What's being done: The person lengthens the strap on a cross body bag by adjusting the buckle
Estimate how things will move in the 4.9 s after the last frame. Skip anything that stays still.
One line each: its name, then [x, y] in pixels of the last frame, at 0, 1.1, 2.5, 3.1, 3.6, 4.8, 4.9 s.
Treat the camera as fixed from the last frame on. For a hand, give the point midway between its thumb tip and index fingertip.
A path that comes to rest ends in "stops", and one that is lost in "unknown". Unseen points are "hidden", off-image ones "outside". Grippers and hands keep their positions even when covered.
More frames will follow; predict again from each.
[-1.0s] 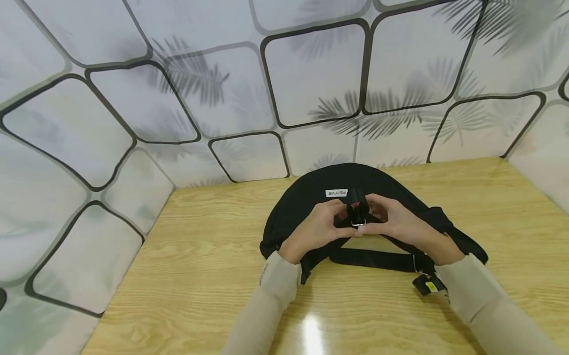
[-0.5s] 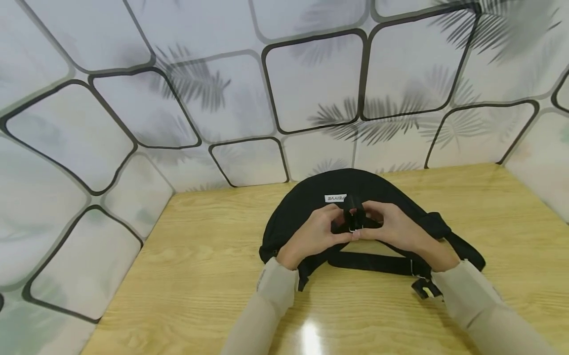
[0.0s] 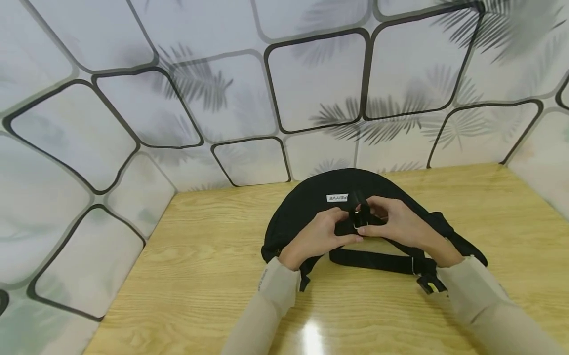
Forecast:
left hand: [359, 227] [353, 232] [326, 226] [371, 222] stops
right hand: [357, 221] [375, 222] [392, 219] [373, 219] [379, 224] stops

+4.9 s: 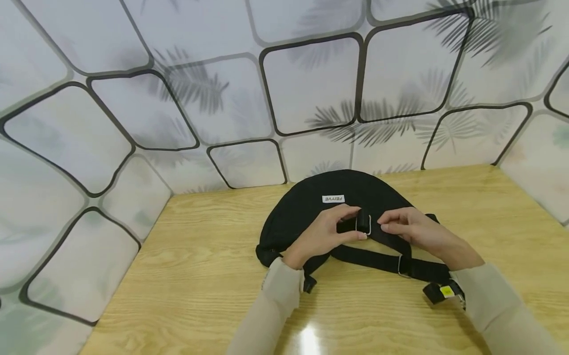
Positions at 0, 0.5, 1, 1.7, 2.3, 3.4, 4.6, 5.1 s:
left hand: [364, 223] [368, 230] [365, 231] [361, 227] [361, 227] [338, 236] [372, 252] [371, 253]
right hand: [378, 227] [371, 224] [370, 215] [365, 225] [382, 224] [435, 232] [451, 267] [453, 267]

